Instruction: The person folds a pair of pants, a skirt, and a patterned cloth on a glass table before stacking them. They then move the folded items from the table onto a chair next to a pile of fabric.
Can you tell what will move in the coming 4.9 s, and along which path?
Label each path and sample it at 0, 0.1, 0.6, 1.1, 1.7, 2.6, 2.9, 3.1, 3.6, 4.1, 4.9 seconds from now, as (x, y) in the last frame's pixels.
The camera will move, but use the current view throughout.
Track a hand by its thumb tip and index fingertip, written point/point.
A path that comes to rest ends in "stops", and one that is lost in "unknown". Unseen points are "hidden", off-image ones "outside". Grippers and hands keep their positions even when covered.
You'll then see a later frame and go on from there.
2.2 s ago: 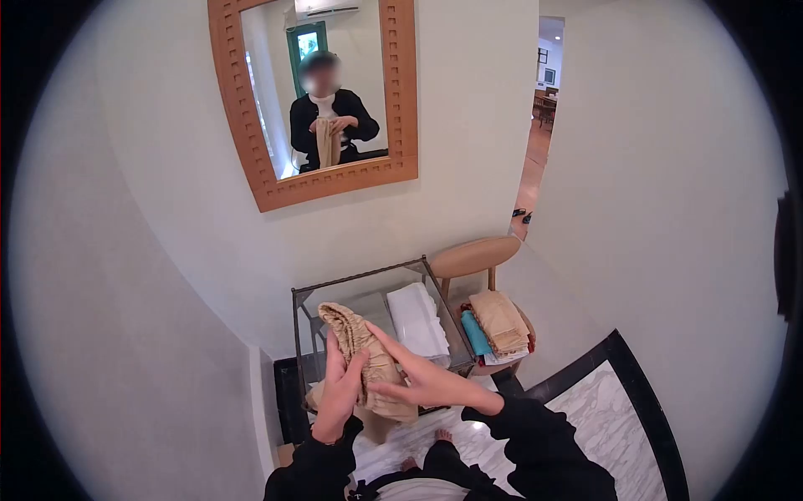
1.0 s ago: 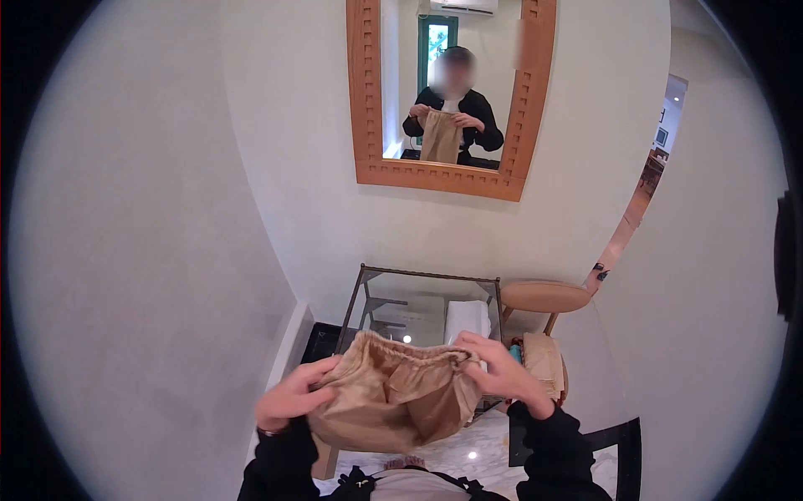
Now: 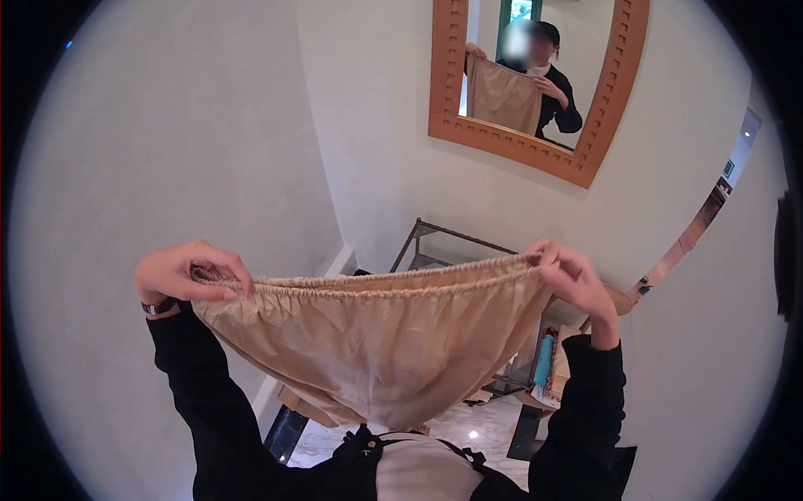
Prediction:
beige pants with elastic waistband: (376, 344) (378, 343) (401, 329) (428, 322) (411, 374) (416, 347) (411, 309) (388, 250) (333, 249) (326, 285) (320, 331)
left hand: (234, 298)/(244, 298) (210, 320)/(220, 320) (263, 328)/(285, 314) (420, 435)/(437, 437) (417, 328)/(408, 316) (356, 363)/(353, 347) (317, 282)/(314, 268) (235, 167)/(245, 146) (204, 145)/(209, 114) (296, 193)/(301, 143) (294, 222)/(312, 228)
right hand: (541, 272)/(541, 277) (547, 243)/(543, 252) (501, 190)/(500, 199) (433, 203)/(439, 192) (427, 294)/(421, 294) (476, 293)/(472, 279) (494, 248)/(487, 234) (468, 159)/(459, 132) (362, 129)/(356, 115) (294, 183)/(290, 156) (306, 237)/(314, 234)

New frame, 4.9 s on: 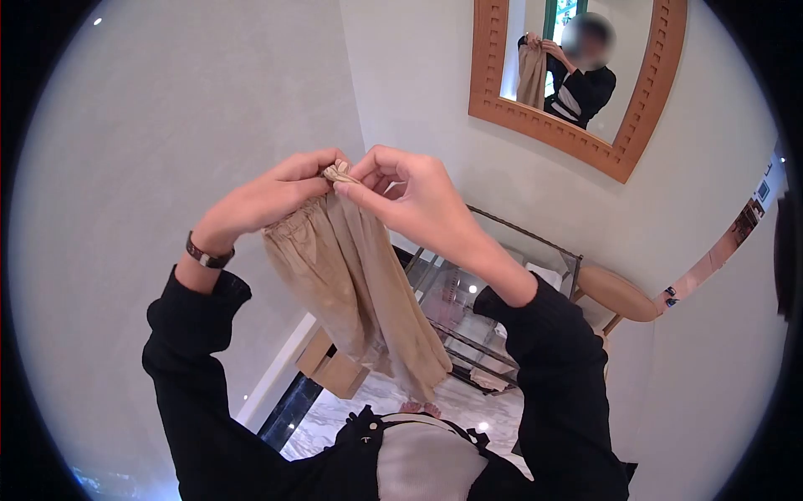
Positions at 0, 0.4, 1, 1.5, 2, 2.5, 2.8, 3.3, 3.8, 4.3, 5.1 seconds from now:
beige pants with elastic waistband: (351, 282) (365, 276) (350, 272) (264, 185) (223, 216) (264, 256) (301, 272) (373, 274) (402, 292) (436, 311) (462, 331)
left hand: (336, 177)/(353, 184) (336, 180)/(341, 194) (332, 167)/(328, 148) unknown
right hand: (347, 189)/(355, 189) (361, 184)/(359, 181) (364, 244)/(369, 214) (361, 316)/(364, 304) (388, 369)/(390, 361) (463, 358)/(463, 355) (549, 333)/(546, 337) (625, 272)/(615, 273) (582, 258)/(588, 270) (511, 228)/(520, 238) (478, 288)/(469, 276)

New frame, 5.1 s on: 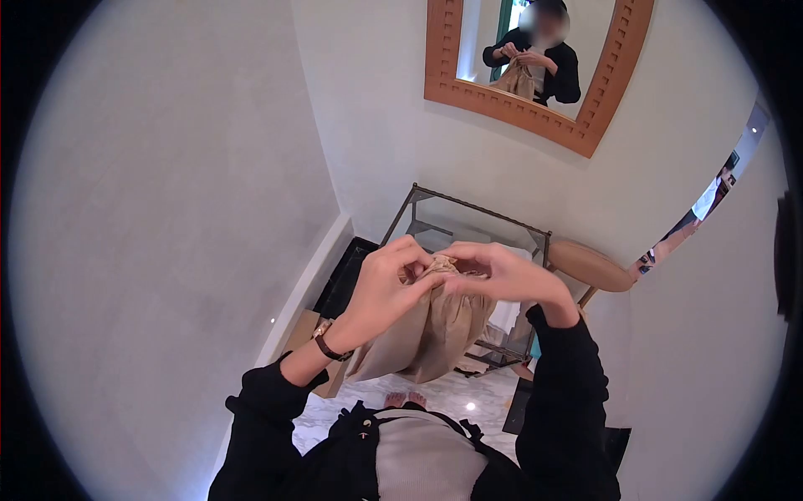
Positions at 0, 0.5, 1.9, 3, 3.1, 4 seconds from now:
beige pants with elastic waistband: (433, 326) (453, 294) (410, 294) (431, 319) (428, 311) (438, 313)
left hand: (442, 277)/(429, 274) (403, 357)/(405, 334) (260, 292)/(254, 275) (393, 321)/(385, 285) (374, 330)/(363, 313) (420, 278)/(415, 238)
right hand: (445, 280)/(435, 267) (493, 244)/(481, 224) (582, 246)/(575, 237) (453, 247)/(457, 233) (467, 240)/(470, 226) (430, 266)/(438, 253)

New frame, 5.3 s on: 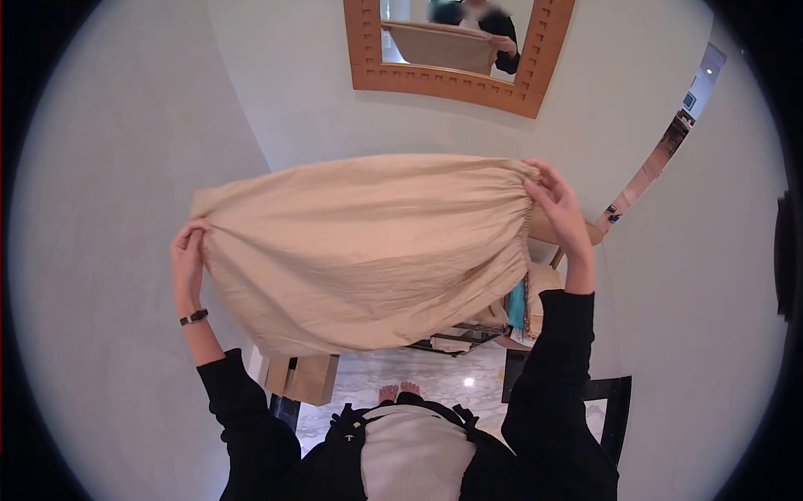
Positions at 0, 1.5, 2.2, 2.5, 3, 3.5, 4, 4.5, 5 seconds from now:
beige pants with elastic waistband: (370, 250) (398, 261) (422, 299) (417, 286) (409, 280) (398, 203) (399, 279) stops
left hand: (199, 226)/(206, 224) (328, 253)/(329, 215) (422, 281)/(399, 208) (405, 278)/(388, 203) (334, 244)/(338, 240) (330, 216)/(332, 211) (357, 328)/(358, 322) (347, 331)/(355, 314) (357, 289)/(371, 274)
right hand: (528, 183)/(525, 162) (464, 212)/(469, 197) (410, 236)/(410, 203) (423, 245)/(414, 207) (485, 235)/(467, 202) (471, 228)/(460, 208) (438, 338)/(427, 319) (439, 343)/(429, 320) (450, 298)/(432, 279)

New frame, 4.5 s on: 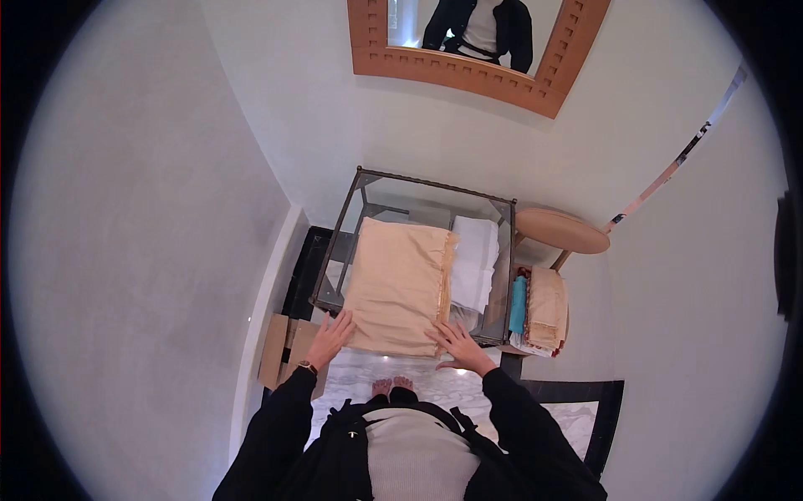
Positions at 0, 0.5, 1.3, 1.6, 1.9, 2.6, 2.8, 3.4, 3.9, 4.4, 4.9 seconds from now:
beige pants with elastic waistband: (399, 287) (399, 284) (401, 282) (404, 259) (402, 261) (404, 276) (405, 282) (407, 284) (403, 289) (401, 298) (408, 322)
left hand: (344, 338)/(353, 321) (355, 295)/(371, 280) (354, 304)/(365, 280) (361, 256)/(354, 269) (356, 254)/(353, 269) (361, 271)/(357, 272) (361, 275)/(356, 274) (361, 289)/(367, 275) (379, 308)/(367, 300) (397, 322)/(400, 316) (393, 342)/(400, 338)
right hand: (439, 356)/(430, 332) (452, 308)/(434, 289) (446, 313)/(433, 293) (444, 272)/(446, 275) (449, 266)/(448, 281) (449, 279)/(453, 295) (449, 290)/(453, 305) (436, 280)/(436, 267) (438, 302)/(445, 294) (424, 321)/(429, 322) (429, 343)/(436, 341)

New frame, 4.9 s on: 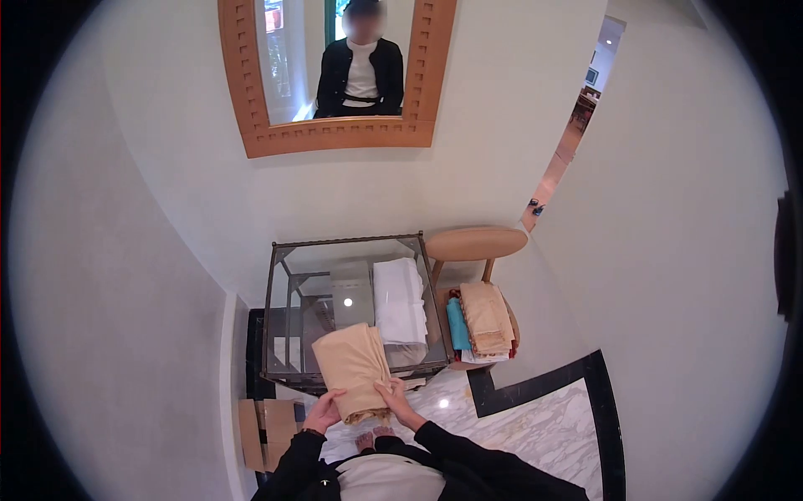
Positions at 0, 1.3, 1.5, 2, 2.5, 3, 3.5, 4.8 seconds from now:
beige pants with elastic waistband: (354, 371) (414, 346) (405, 273) stops
beige skirt with satin trim: (486, 317) (486, 317) (486, 317) (486, 317) (486, 317) (486, 310) (508, 306) (370, 374)
left hand: (342, 391)/(349, 386) (338, 411)/(356, 409) (326, 419)/(342, 415) (310, 432)/(321, 430) (311, 435)/(322, 436) (325, 436)/(333, 438) (333, 426)/(343, 431) (333, 378)/(362, 370)
right hand: (376, 383)/(384, 380) (430, 334)/(423, 332) (416, 268)/(412, 265) (417, 283)/(430, 273) (470, 329)/(487, 328) (476, 328)/(483, 319) (522, 300)/(524, 297) (409, 370)/(405, 362)

